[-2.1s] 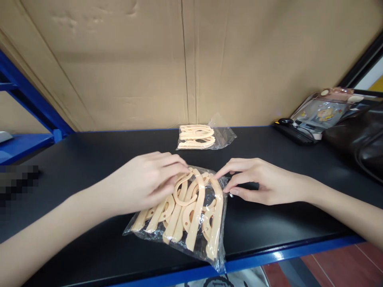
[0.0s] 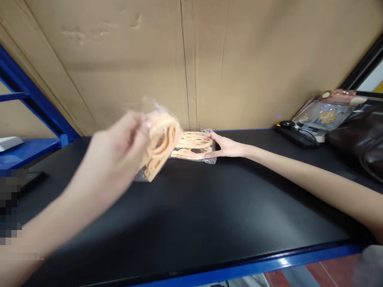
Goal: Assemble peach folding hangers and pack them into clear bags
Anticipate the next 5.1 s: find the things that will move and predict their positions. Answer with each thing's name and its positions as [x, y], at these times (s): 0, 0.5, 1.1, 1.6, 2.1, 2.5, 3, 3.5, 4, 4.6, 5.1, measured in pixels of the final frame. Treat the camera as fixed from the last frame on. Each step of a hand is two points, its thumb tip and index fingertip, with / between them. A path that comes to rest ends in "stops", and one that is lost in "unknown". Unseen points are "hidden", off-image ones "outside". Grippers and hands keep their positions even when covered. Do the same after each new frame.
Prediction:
clear plastic hanger bag: [157, 142] [199, 137] [195, 138] [198, 136] [198, 136] [198, 136] [198, 136] [199, 134] [201, 128] [204, 165] [205, 170]
bunch of peach folding hangers: [159, 143] [199, 135] [195, 135] [197, 136] [197, 136] [197, 136] [197, 136] [196, 134] [199, 127] [199, 165] [202, 170]
left hand: [151, 130]/[157, 130] [203, 151]/[214, 144] [203, 148]/[211, 139] [200, 180]/[200, 161] [195, 191]/[197, 169] [195, 192]/[197, 169] [196, 190]/[198, 169] [191, 151]/[183, 145] [192, 124]/[196, 122] [186, 161]/[185, 144] [185, 158]/[191, 147]
right hand: [205, 157]/[201, 140] [208, 152]/[201, 132] [208, 133]/[205, 123] [213, 151]/[211, 130] [211, 196]/[200, 174] [212, 197]/[200, 176] [213, 197]/[200, 177] [210, 138]/[217, 135] [211, 124]/[217, 113] [228, 151]/[226, 146] [221, 159]/[217, 152]

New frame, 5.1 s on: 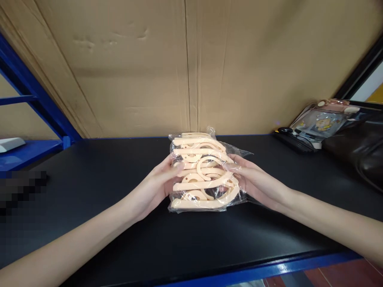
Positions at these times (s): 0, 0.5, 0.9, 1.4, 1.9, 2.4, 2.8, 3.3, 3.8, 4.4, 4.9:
clear plastic hanger bag: [206, 174] [209, 182] [131, 126] [179, 143] [207, 176] [202, 185] [212, 200] [239, 141] [274, 138] stops
clear plastic hanger bag: [200, 134] [200, 134] [200, 134] [200, 134] [200, 134] [200, 134] [200, 134] [200, 134] [200, 134] [205, 144] [207, 144]
bunch of peach folding hangers: [203, 174] [205, 180] [218, 180] [224, 196] [224, 197] [224, 197] [224, 197] [224, 197] [225, 199] [207, 191] [199, 192]
bunch of peach folding hangers: [194, 135] [194, 135] [194, 135] [194, 135] [194, 135] [194, 135] [194, 135] [194, 135] [194, 135] [199, 145] [202, 144]
peach folding hanger: hidden hidden hidden hidden hidden hidden hidden [184, 162] [174, 171] [164, 169] [164, 169]
left hand: [187, 162]/[193, 152] [182, 159]/[190, 162] [107, 127]/[119, 123] [162, 155]/[152, 131] [150, 130]/[181, 143] [176, 160]/[181, 149] [172, 159]/[173, 170] [183, 168]/[182, 151] [214, 215]/[207, 174] [202, 211]/[212, 191] [195, 140]/[189, 145]
right hand: [221, 164]/[218, 157] [219, 168]/[209, 157] [223, 162]/[216, 160] [216, 175]/[218, 161] [226, 156]/[230, 161] [227, 153]/[221, 146] [236, 152]/[233, 163] [254, 135]/[257, 132] [222, 140]/[230, 143] [236, 144]/[234, 133] [224, 143]/[227, 147]

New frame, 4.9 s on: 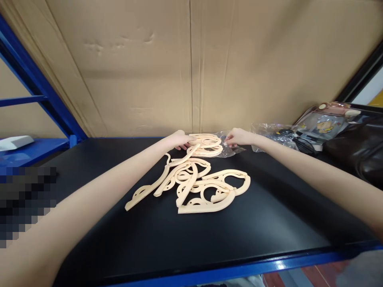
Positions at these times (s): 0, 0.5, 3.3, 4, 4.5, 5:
clear plastic hanger bag: [211, 144] [212, 135] [279, 137] [267, 143] [267, 143] [286, 143]
bunch of peach folding hangers: [203, 187] [203, 187] [203, 187] [203, 187] [197, 207] [197, 220]
bunch of peach folding hangers: [205, 144] [211, 135] [215, 162] [215, 162] [217, 176] [218, 182]
peach folding hanger: [168, 166] [168, 166] [168, 166] [155, 177] [171, 180] [176, 170]
left hand: [198, 140]/[192, 145] [204, 127]/[202, 129] [210, 214]/[216, 182] [171, 156]/[170, 152] [176, 161]/[181, 166] [186, 181]/[181, 174]
right hand: [227, 143]/[229, 147] [220, 131]/[220, 132] [281, 130]/[271, 145] [226, 147]/[222, 143] [226, 161]/[216, 157] [260, 155]/[253, 150]

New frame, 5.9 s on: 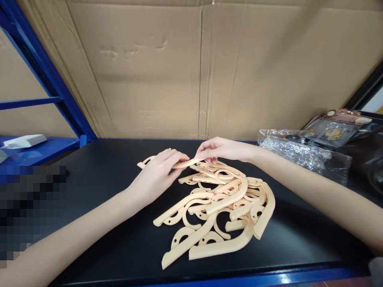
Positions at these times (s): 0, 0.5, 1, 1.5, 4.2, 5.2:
peach folding hanger: [183, 164] [177, 141] [171, 164] [169, 159] [234, 133] [203, 130]
left hand: [184, 165]/[188, 164] [171, 149]/[159, 166] [147, 140]/[153, 137] [165, 98]/[177, 102] [193, 134]/[192, 137] [211, 137]/[207, 144]
right hand: [195, 159]/[199, 162] [202, 141]/[205, 142] [205, 162]/[201, 164] [200, 127]/[196, 136] [215, 115]/[214, 120] [224, 121]/[219, 118]

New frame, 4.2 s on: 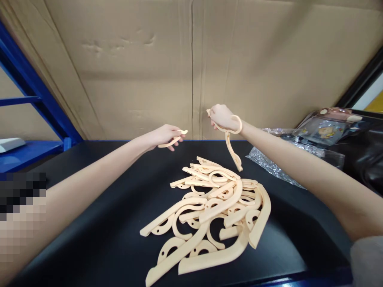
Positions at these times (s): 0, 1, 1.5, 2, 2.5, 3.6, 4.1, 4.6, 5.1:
peach folding hanger: [228, 134] [194, 132] [198, 143] [190, 145] [199, 134] [200, 127] [203, 138] [227, 125] [211, 118]
peach hanger arm piece: hidden hidden hidden [224, 136] hidden [233, 147] stops
peach hanger hook: hidden hidden hidden hidden hidden hidden hidden [188, 138] [195, 145]
left hand: [186, 135]/[184, 139] [204, 139]/[199, 146] [208, 139]/[201, 147] [207, 136]/[189, 139] [204, 89]/[202, 126] [199, 128]/[195, 139] [199, 126]/[194, 140] [198, 134]/[193, 138] [202, 121]/[207, 134]
right hand: [209, 116]/[208, 120] [217, 122]/[212, 118] [212, 138]/[207, 139] [222, 135]/[223, 137] [192, 126]/[181, 141] [202, 121]/[204, 123] [206, 133]/[202, 131] [222, 109]/[221, 116] [232, 98]/[227, 91]

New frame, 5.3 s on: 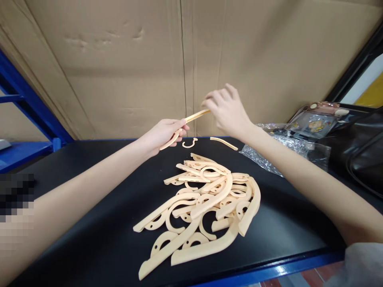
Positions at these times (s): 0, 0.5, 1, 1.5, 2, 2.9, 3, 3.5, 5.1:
peach folding hanger: [189, 120] [191, 128] [201, 131] [218, 135] [219, 139] [219, 139] [219, 139] [219, 139] hidden
peach hanger end piece: hidden [176, 139] [144, 144] stops
peach folding hanger: hidden hidden hidden hidden [197, 164] [234, 161] [233, 159] [236, 142] [192, 139]
peach hanger end piece: hidden hidden hidden hidden hidden [192, 145] [195, 146] [155, 144] [149, 140]
left hand: [188, 123]/[188, 131] [194, 129]/[194, 136] [192, 137]/[192, 141] [159, 134]/[162, 134] [189, 165]/[188, 164] [197, 133]/[194, 140] [198, 130]/[197, 139] [158, 136]/[152, 140] unknown
right hand: [211, 109]/[203, 109] [202, 128]/[197, 130] [201, 129]/[200, 136] [214, 134]/[215, 134] [198, 168]/[201, 168] [211, 135]/[205, 134] [209, 133]/[203, 134] [228, 101]/[225, 106] [209, 136]/[205, 136]

